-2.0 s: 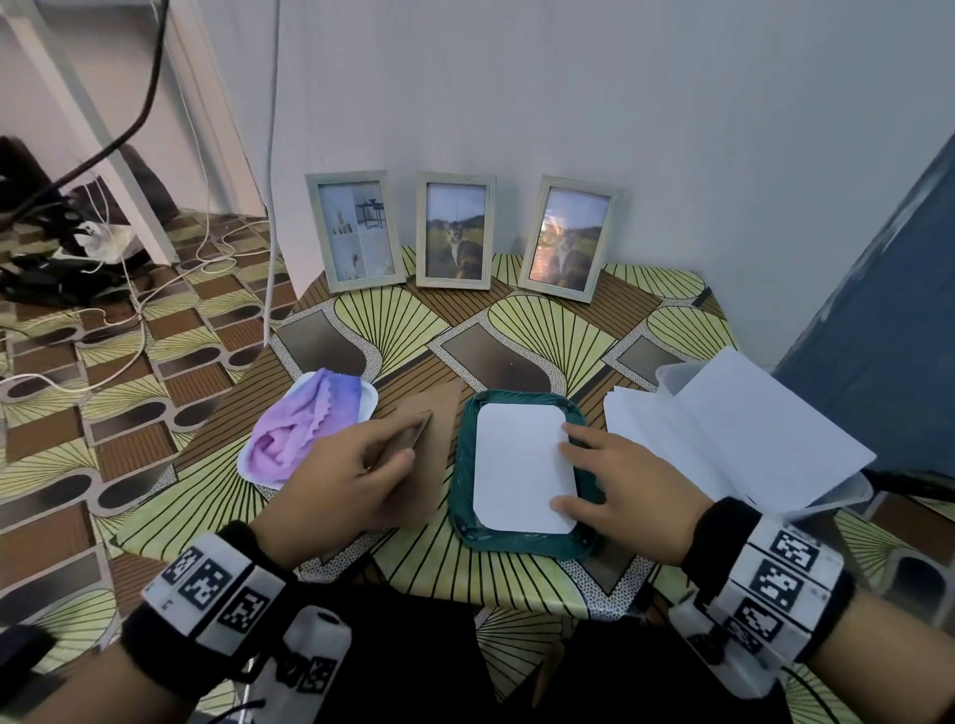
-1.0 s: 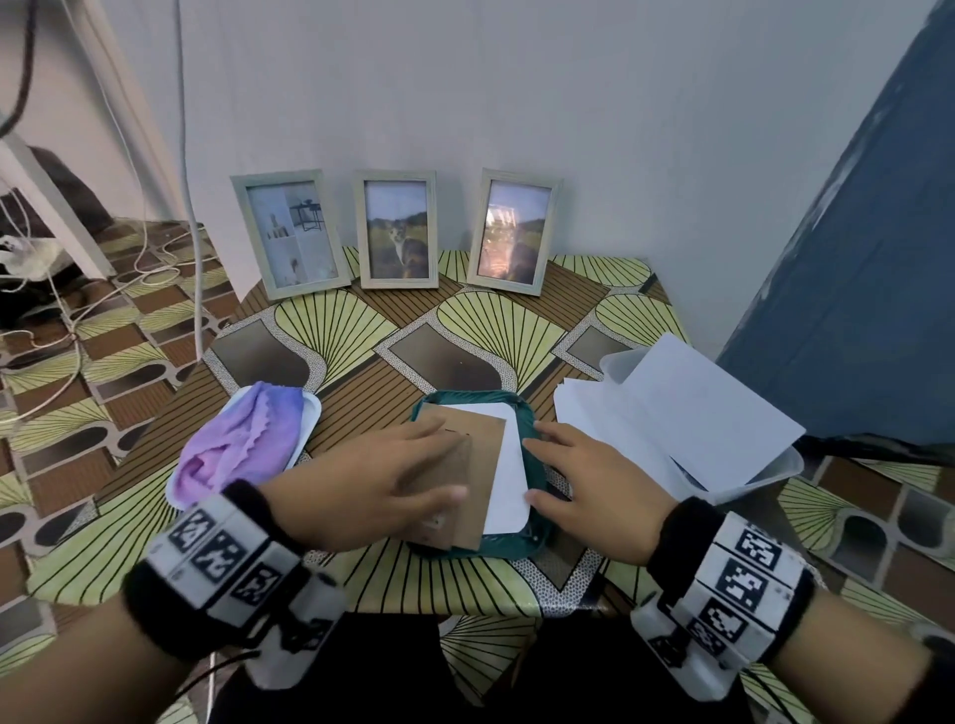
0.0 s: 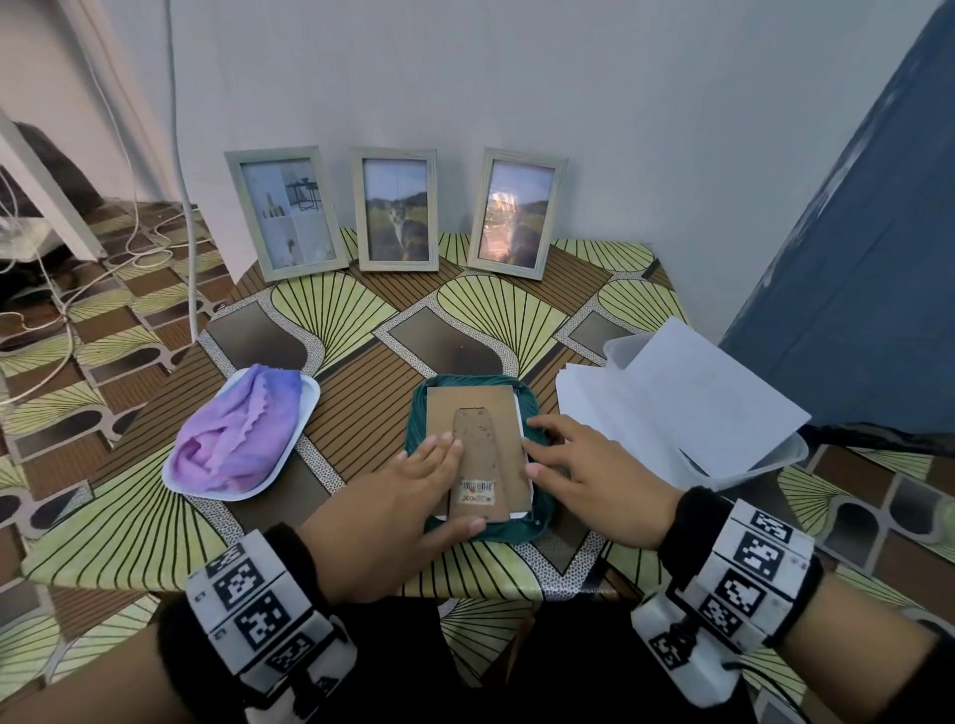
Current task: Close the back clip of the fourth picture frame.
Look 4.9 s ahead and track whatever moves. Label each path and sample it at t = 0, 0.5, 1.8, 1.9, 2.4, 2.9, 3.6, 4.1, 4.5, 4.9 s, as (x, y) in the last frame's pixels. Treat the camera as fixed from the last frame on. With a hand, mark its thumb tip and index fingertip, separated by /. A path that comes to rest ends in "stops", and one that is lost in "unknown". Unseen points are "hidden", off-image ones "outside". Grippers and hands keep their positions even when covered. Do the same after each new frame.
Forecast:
left hand: (481, 519)/(466, 428) (478, 530)/(469, 432) (483, 513)/(475, 428) (474, 486)/(472, 430) (450, 392)/(433, 378) (451, 406)/(435, 377) (450, 406)/(438, 382) (449, 404)/(441, 382) (417, 473)/(420, 452) (429, 519)/(425, 511)
right hand: (528, 464)/(520, 463) (528, 460)/(523, 478) (526, 480)/(519, 471) (528, 454)/(529, 460) (503, 389)/(512, 391) (502, 391)/(509, 382) (501, 400)/(508, 382) (500, 396)/(503, 379) (524, 462)/(524, 463) (539, 501)/(537, 494)

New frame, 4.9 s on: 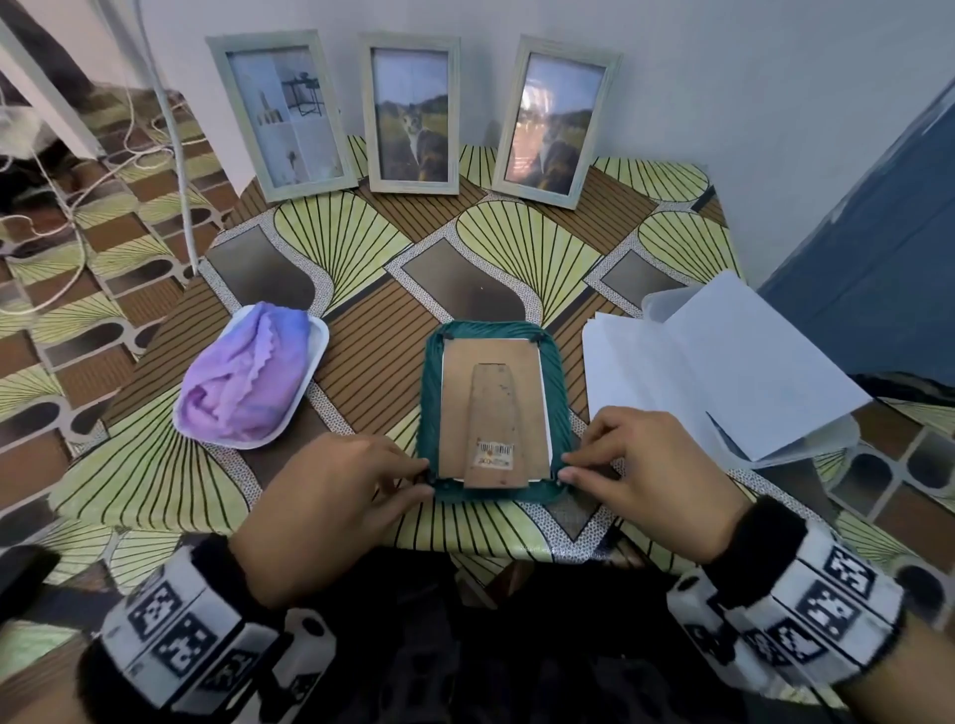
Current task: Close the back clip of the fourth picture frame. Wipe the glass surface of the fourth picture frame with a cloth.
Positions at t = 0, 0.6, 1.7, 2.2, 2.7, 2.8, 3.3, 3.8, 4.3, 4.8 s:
green picture frame: (494, 412) (493, 414) (490, 415) (493, 417) (472, 412) (457, 407) (462, 393) (473, 355) (456, 376) (460, 382)
brown cardboard frame backing: (494, 411) (494, 411) (494, 411) (494, 411) (472, 407) (459, 399) (467, 388) hidden hidden hidden
purple cloth: (246, 372) (246, 372) (246, 372) (246, 372) (246, 372) (246, 372) (246, 372) (246, 372) (246, 372) (286, 341)
left hand: (440, 489)/(437, 476) (451, 471)/(426, 475) (449, 478)/(442, 476) (484, 434)/(476, 424) (479, 517)/(504, 421) (463, 524)/(489, 411) (443, 460)/(482, 374) (420, 323)/(461, 300) (393, 385)/(413, 334) (308, 335)/(311, 287)
right hand: (555, 471)/(553, 462) (537, 478)/(562, 477) (541, 475)/(548, 481) (551, 393)/(555, 405) (554, 370)/(536, 374) (553, 379)/(531, 380) (557, 341)/(542, 363) (527, 348)/(520, 329) (498, 418)/(521, 345) (491, 404)/(509, 322)

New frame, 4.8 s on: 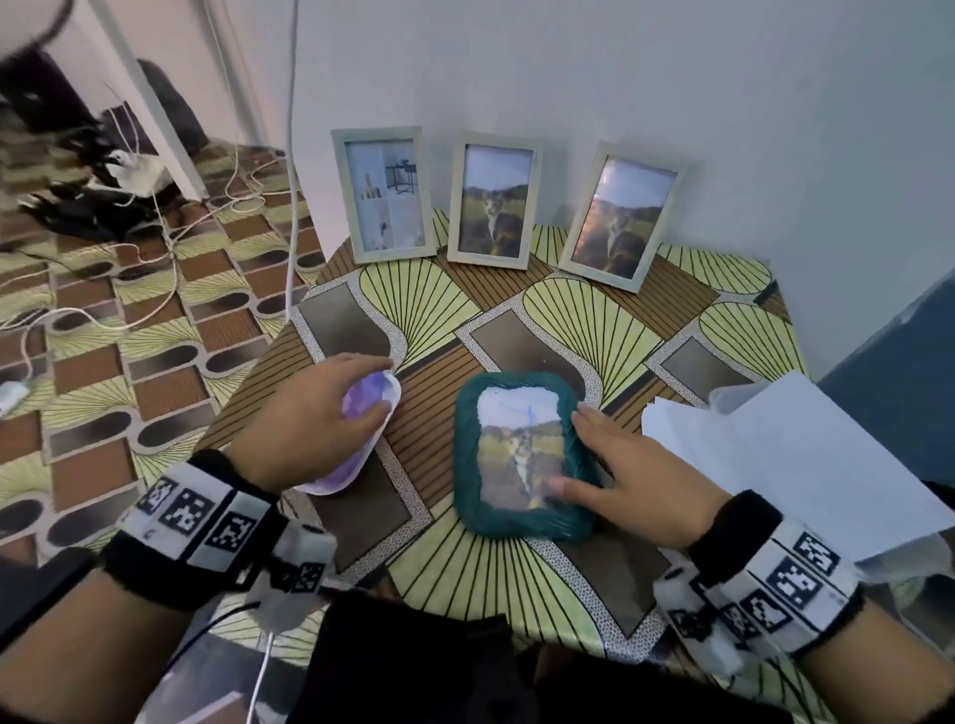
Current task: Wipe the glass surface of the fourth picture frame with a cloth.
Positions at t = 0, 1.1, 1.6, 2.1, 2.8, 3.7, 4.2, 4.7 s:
purple cloth: (363, 396) (516, 392) (529, 439) (531, 419) (532, 433) (510, 457) (551, 484) (518, 410)
left hand: (389, 396)/(396, 351) (509, 402)/(514, 399) (503, 367)/(523, 359) (486, 475)/(494, 384) (492, 512)/(496, 384) (498, 507)/(492, 390) (491, 513)/(495, 389) (493, 513)/(495, 385)
right hand: (550, 480)/(571, 399) (551, 470)/(568, 409) (573, 406)/(568, 408) (537, 455)/(516, 434) (527, 441)/(517, 414) (493, 491)/(476, 435) (576, 519)/(521, 473) (525, 446)/(494, 392)

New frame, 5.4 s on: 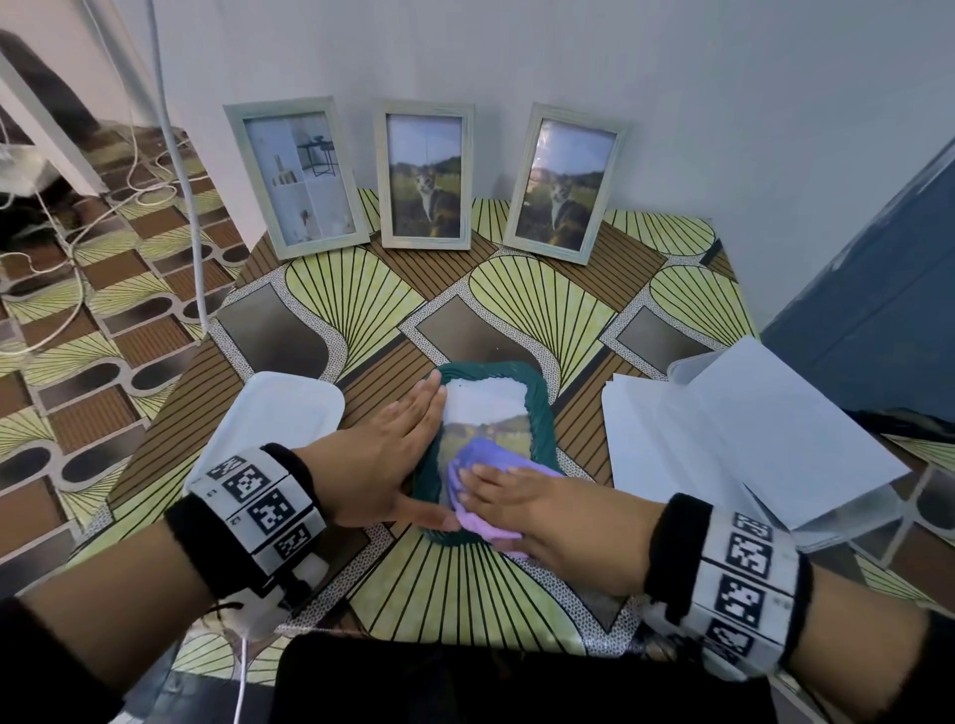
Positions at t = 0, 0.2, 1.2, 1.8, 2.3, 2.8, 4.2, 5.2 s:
purple cloth: (489, 484) (520, 495) (473, 398) (522, 489) (483, 404) (489, 433) (472, 523) (198, 497)
left hand: (458, 523)/(446, 386) (460, 523)/(448, 387) (458, 515)/(446, 386) (458, 517)/(447, 387) (460, 519)/(448, 387) (458, 514)/(445, 382) (431, 451)/(483, 436) (333, 458)/(340, 382)
right hand: (489, 534)/(450, 481) (531, 531)/(485, 492) (475, 447)/(446, 389) (539, 528)/(487, 490) (481, 452)/(451, 389) (454, 455)/(453, 395) (545, 465)/(533, 430) (534, 472)/(534, 419)

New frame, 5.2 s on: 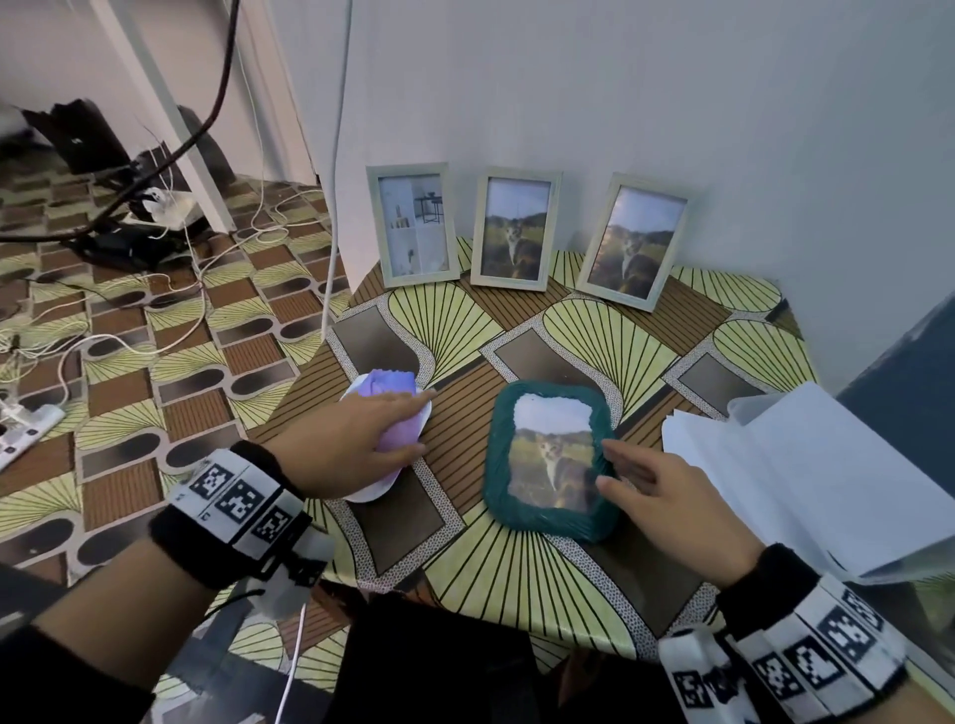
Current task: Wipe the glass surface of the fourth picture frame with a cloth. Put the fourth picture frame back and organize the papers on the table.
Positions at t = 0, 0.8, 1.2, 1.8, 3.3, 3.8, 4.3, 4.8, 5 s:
green picture frame: (551, 458) (560, 454) (592, 395) (605, 396) (795, 250) (766, 271) stops
white paper sheets: (709, 464) (709, 464) (709, 464) (709, 464) (709, 464) (709, 464) (709, 464) (709, 464) (702, 496)
left hand: (427, 443)/(437, 383) (523, 496)/(530, 404) (524, 372)/(530, 314) (533, 365)/(547, 349) (753, 236)/(771, 164) (720, 265)/(740, 204) (747, 235)/(750, 203) (700, 416)/(710, 372) (698, 451)/(694, 416)
right hand: (597, 480)/(599, 437) (600, 455)/(608, 438) (679, 369)/(655, 353) (681, 377)/(639, 364) (849, 272)/(856, 202) (807, 298)/(817, 231) (841, 271)/(859, 249) (866, 399)/(860, 369) (885, 478)/(877, 421)

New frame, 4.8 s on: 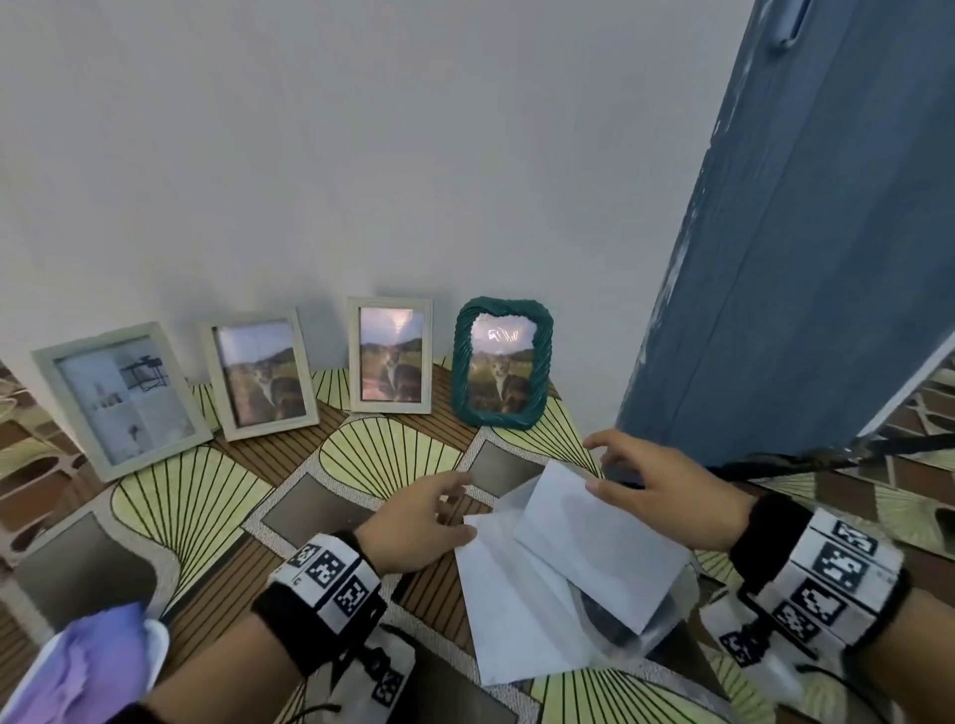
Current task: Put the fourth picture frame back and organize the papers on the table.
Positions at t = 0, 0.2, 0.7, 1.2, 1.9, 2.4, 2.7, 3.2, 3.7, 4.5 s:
white paper sheets: (515, 605) (510, 594) (514, 587) (495, 563) (376, 584) (377, 553) (362, 530) (372, 531) (410, 510) (611, 496)
left hand: (474, 530)/(477, 475) (486, 564)/(479, 522) (488, 565)/(472, 517) (464, 563)/(460, 508) (336, 587)/(349, 524) (325, 573)/(297, 510) (295, 560)/(284, 523) (281, 566)/(312, 531) (315, 540)/(348, 501) (531, 544)/(503, 469)
right hand: (582, 479)/(576, 445) (622, 541)/(604, 485) (669, 581)/(618, 516) (670, 585)/(625, 515) (545, 538)/(531, 513) (393, 558)/(376, 529) (377, 550)/(359, 526) (395, 565)/(374, 520) (445, 537)/(412, 481) (675, 500)/(624, 447)

